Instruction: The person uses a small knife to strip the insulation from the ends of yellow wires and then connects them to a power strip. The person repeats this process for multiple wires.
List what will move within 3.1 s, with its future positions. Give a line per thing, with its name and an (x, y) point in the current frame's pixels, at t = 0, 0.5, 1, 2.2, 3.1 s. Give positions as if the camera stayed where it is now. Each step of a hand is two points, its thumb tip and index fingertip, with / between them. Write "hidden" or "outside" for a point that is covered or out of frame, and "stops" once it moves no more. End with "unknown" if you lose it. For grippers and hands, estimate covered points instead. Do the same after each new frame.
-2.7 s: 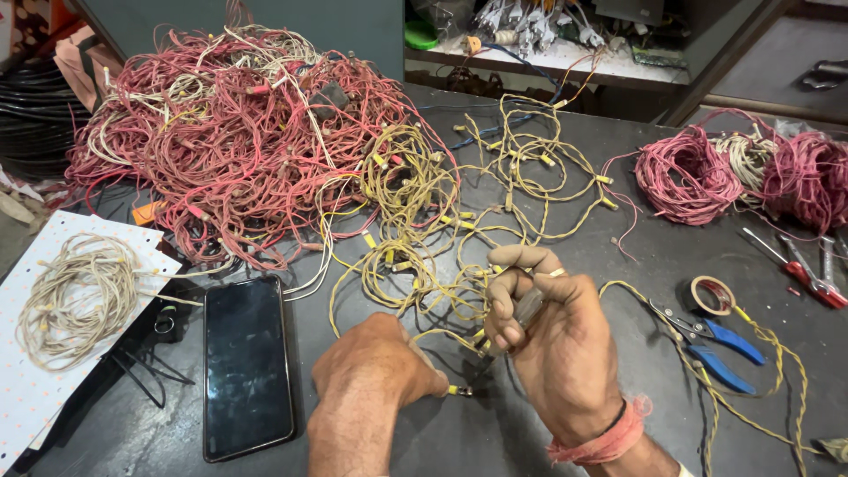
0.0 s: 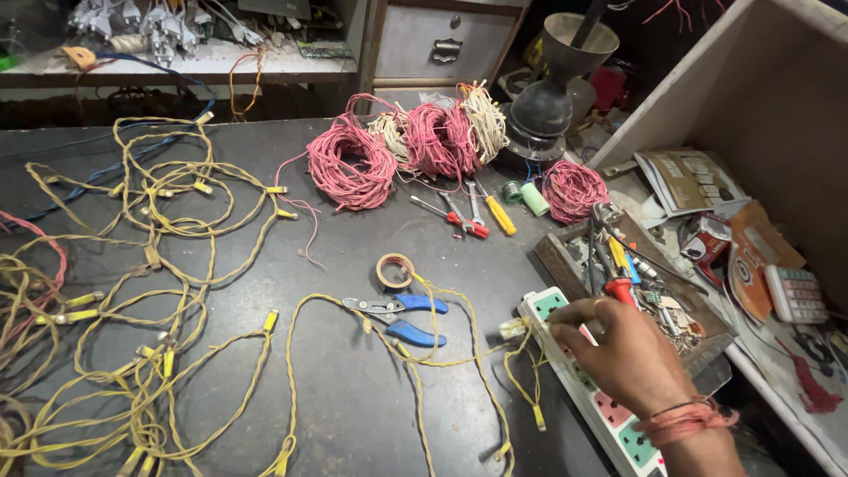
yellow twisted wire string with small bulbs: hidden hidden hidden (115, 442) (167, 413)
clear-handled tester screwdriver: (594, 327) (610, 331) (629, 328) (136, 444) (404, 333)
right hand: (551, 331)/(558, 323) (563, 338)/(574, 335) (586, 327)/(584, 315) (171, 372)/(111, 394) (473, 281)/(417, 287)

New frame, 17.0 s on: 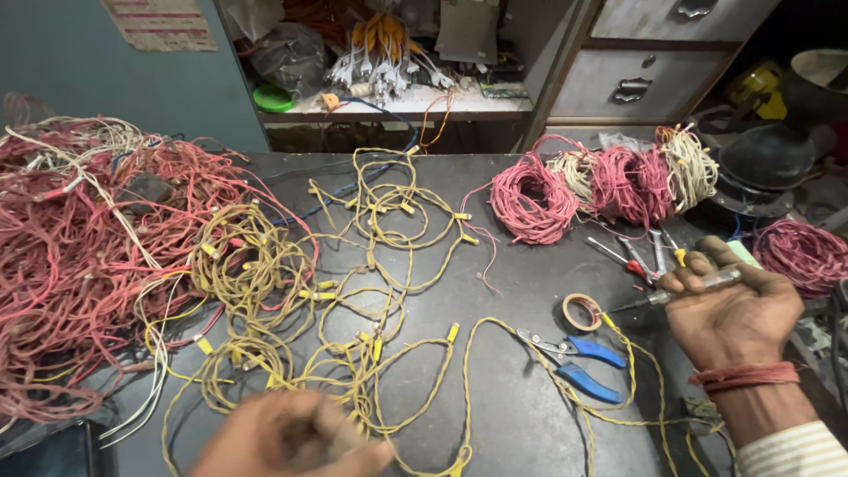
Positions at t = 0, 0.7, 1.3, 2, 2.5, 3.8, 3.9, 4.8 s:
yellow twisted wire string with small bulbs: hidden (611, 413) (594, 398) (568, 380) (570, 376) (591, 407) stops
clear-handled tester screwdriver: (678, 290) (817, 267) (687, 392) (731, 428) (677, 422) (717, 379) (711, 378) (697, 376)
right hand: (746, 259)/(711, 243) outside/(825, 222) (622, 376)/(629, 392) (639, 421)/(627, 396) (613, 423)/(608, 410) (839, 347)/(807, 326) (827, 350)/(797, 328) (811, 350)/(776, 328)

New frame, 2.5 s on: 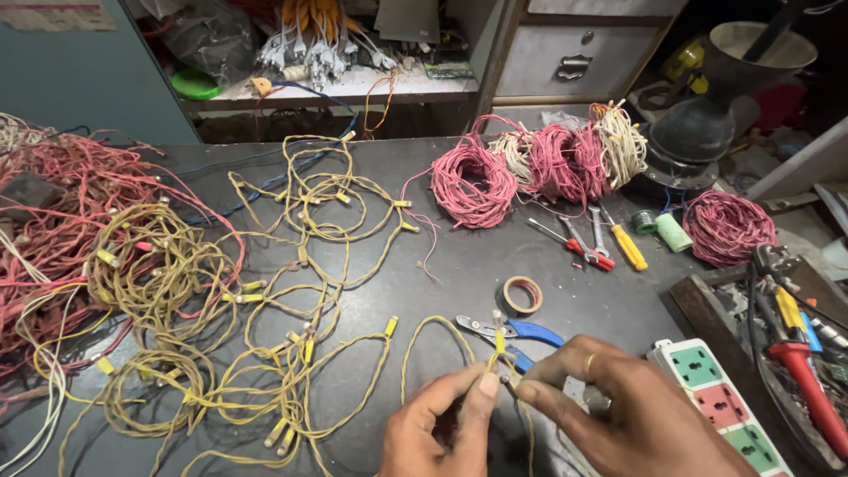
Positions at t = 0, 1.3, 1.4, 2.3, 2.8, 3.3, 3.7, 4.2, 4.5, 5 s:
yellow twisted wire string with small bulbs: (496, 360) (518, 389) (518, 389) (517, 384) (515, 386) (523, 382) (525, 378) (525, 376) (523, 376) (484, 379)
clear-handled tester screwdriver: (594, 397) (625, 354) (621, 353) (611, 351) (606, 352) (617, 348) (614, 347) (609, 346) (605, 347) (779, 346)
left hand: (488, 383)/(485, 362) (513, 399)/(508, 394) (513, 399)/(506, 392) (513, 402)/(508, 392) (513, 398)/(502, 389) (516, 389)/(509, 385) (521, 396)/(515, 388) (521, 395)/(517, 392) (517, 394)/(513, 390) (478, 396)/(467, 383)
right hand: (535, 404)/(533, 391) (727, 315)/(702, 297) (718, 318)/(695, 299) (707, 319)/(679, 300) (705, 319)/(680, 301) (697, 310)/(687, 307) (678, 308)/(678, 327) (601, 352)/(602, 321) (597, 350)/(603, 325) outside

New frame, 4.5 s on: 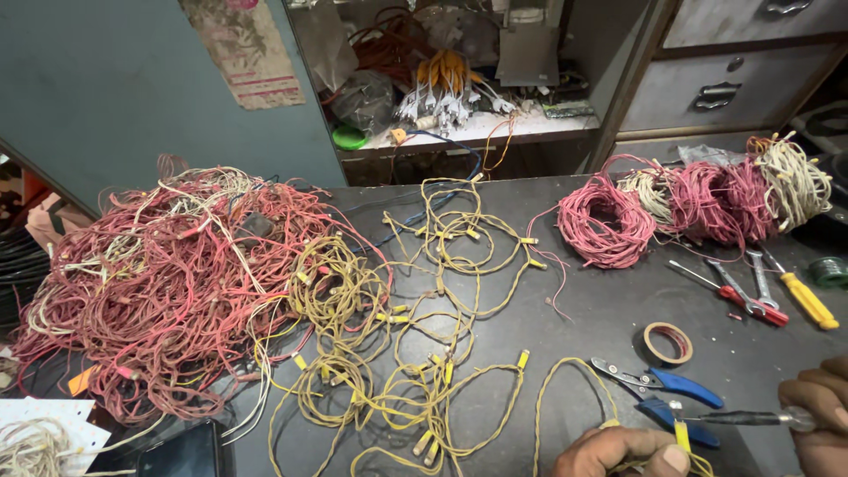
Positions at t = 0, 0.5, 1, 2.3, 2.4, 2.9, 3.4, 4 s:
yellow twisted wire string with small bulbs: (681, 436) (627, 432) (597, 422) (612, 431) (613, 430) (596, 416) stops
clear-handled tester screwdriver: (784, 419) outside outside outside outside outside outside outside
left hand: (676, 456)/(666, 450) (622, 449)/(605, 433) (597, 445)/(588, 437) (606, 445)/(595, 441) (606, 445)/(595, 442) (591, 440)/(582, 432) (596, 441)/(586, 433) (600, 442)/(588, 434)
right hand: (772, 420)/(781, 390) outside outside outside outside outside outside outside

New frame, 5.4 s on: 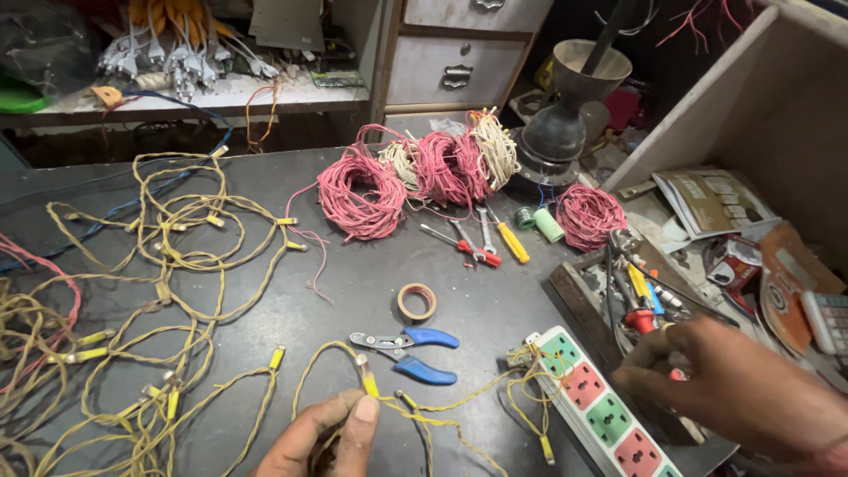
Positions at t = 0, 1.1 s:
right hand: (622, 383)/(634, 388) (571, 378)/(578, 388)

